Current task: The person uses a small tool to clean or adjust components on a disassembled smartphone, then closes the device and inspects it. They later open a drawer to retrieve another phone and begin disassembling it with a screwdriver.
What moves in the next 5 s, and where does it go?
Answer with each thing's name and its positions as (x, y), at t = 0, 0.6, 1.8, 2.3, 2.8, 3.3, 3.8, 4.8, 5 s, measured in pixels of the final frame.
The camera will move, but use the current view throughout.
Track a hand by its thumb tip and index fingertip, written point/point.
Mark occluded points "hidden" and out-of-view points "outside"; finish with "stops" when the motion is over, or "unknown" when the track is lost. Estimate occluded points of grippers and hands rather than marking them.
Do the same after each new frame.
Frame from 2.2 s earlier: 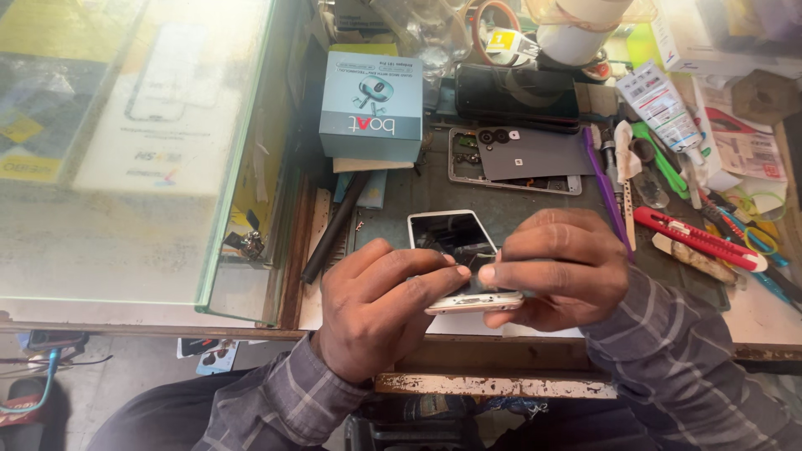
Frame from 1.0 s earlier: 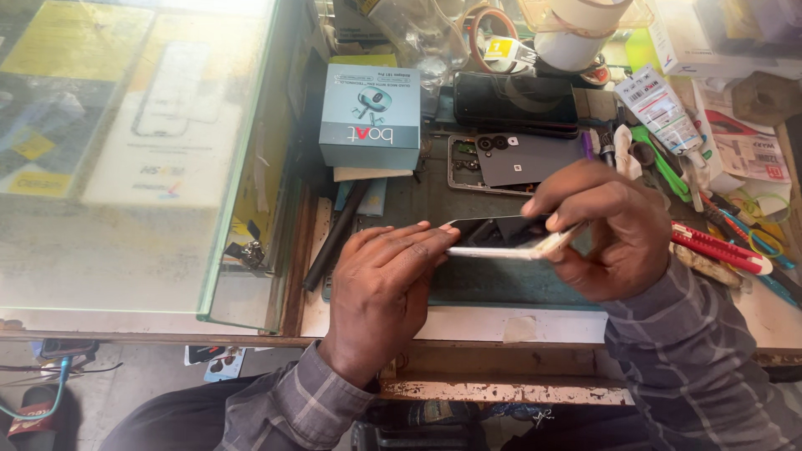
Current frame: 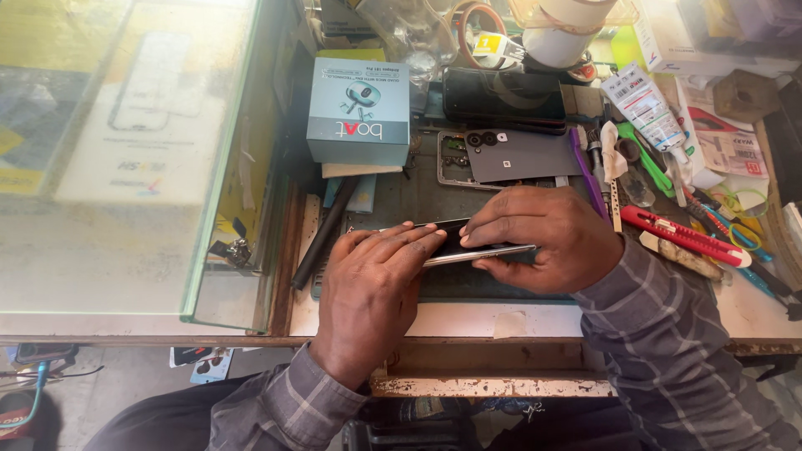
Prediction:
metal tweezers with perforated handle: (615, 204) (615, 204) (615, 204) (623, 207) (681, 190) (641, 183) (583, 211) (573, 246) (575, 235)
right hand: (483, 267)/(470, 242) (482, 264)/(472, 244) (621, 180)/(636, 169) (611, 204)/(623, 177) (655, 155)/(633, 154) (581, 195)/(568, 172) (537, 227)/(545, 202) (517, 259)/(533, 242) (516, 253)/(532, 233)

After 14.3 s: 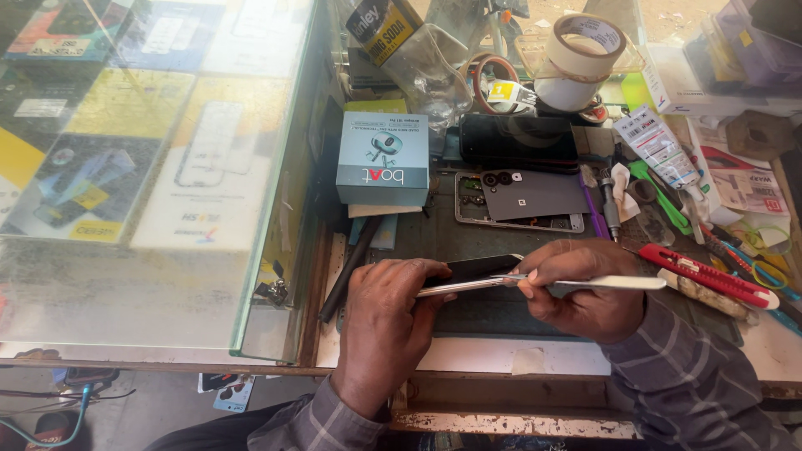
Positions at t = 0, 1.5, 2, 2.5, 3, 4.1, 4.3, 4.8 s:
metal tweezers with perforated handle: (578, 281) (592, 267) (559, 290) (541, 301) (506, 321) (648, 237) (614, 250) (554, 276)
left hand: (441, 296)/(441, 272) (444, 298)/(444, 276) (452, 306)/(443, 280) (454, 308)/(441, 280) (427, 308)/(439, 278) (448, 305)/(441, 280) (453, 302)/(434, 272) (422, 304)/(435, 275)
right hand: (523, 295)/(538, 276) (540, 285)/(549, 266) (515, 305)/(524, 284) (495, 311)/(507, 292) (462, 330)/(470, 311) (588, 242)/(601, 234) (563, 254)/(565, 239) (514, 293)/(516, 276)

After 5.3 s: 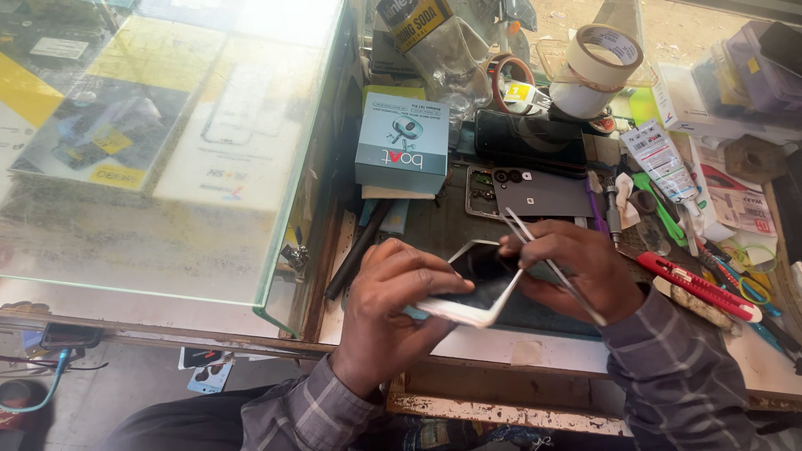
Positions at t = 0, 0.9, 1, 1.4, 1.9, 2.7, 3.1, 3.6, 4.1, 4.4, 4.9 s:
metal tweezers with perforated handle: (553, 266) (610, 254) (660, 255) (626, 289) (611, 301) (582, 319) (582, 338) (569, 334) (615, 329) (626, 272) (556, 306)
left hand: (457, 310)/(463, 285) (469, 307)/(470, 271) (464, 305)/(472, 278) (469, 312)/(472, 274) (467, 312)/(473, 275) (459, 316)/(473, 280) (459, 314)/(472, 278) (460, 311)/(477, 279) (453, 307)/(476, 279) (463, 310)/(474, 279) (453, 298)/(471, 268)
right hand: (516, 281)/(525, 261) (574, 264)/(564, 244) (607, 270)/(591, 246) (587, 307)/(568, 294) (564, 323)/(548, 309) (528, 343)/(521, 323) (520, 353)/(516, 334) (515, 356)/(513, 337) (549, 349)/(542, 327) (603, 304)/(581, 269) (503, 325)/(507, 290)

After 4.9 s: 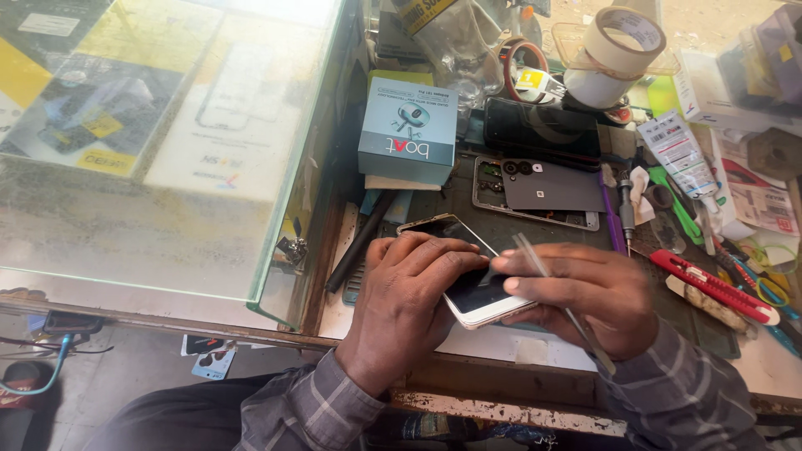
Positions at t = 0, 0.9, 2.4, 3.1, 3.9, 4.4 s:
white smartphone with black screen: (466, 269) (486, 254) (477, 259) (471, 260) (472, 263) (481, 260)
metal tweezers with perforated handle: (564, 302) (592, 245) (622, 247) (572, 288) (572, 295) (530, 317)
left hand: (458, 291)/(477, 261) (460, 271)/(461, 252) (460, 278)/(455, 257) (460, 281)/(452, 255) (444, 287)/(460, 254) (448, 289)/(458, 254)
right hand: (508, 320)/(513, 284) (549, 252)/(545, 228) (562, 251)/(556, 243) (505, 293)/(506, 272) (498, 298)/(505, 279) (476, 316)/(477, 297)

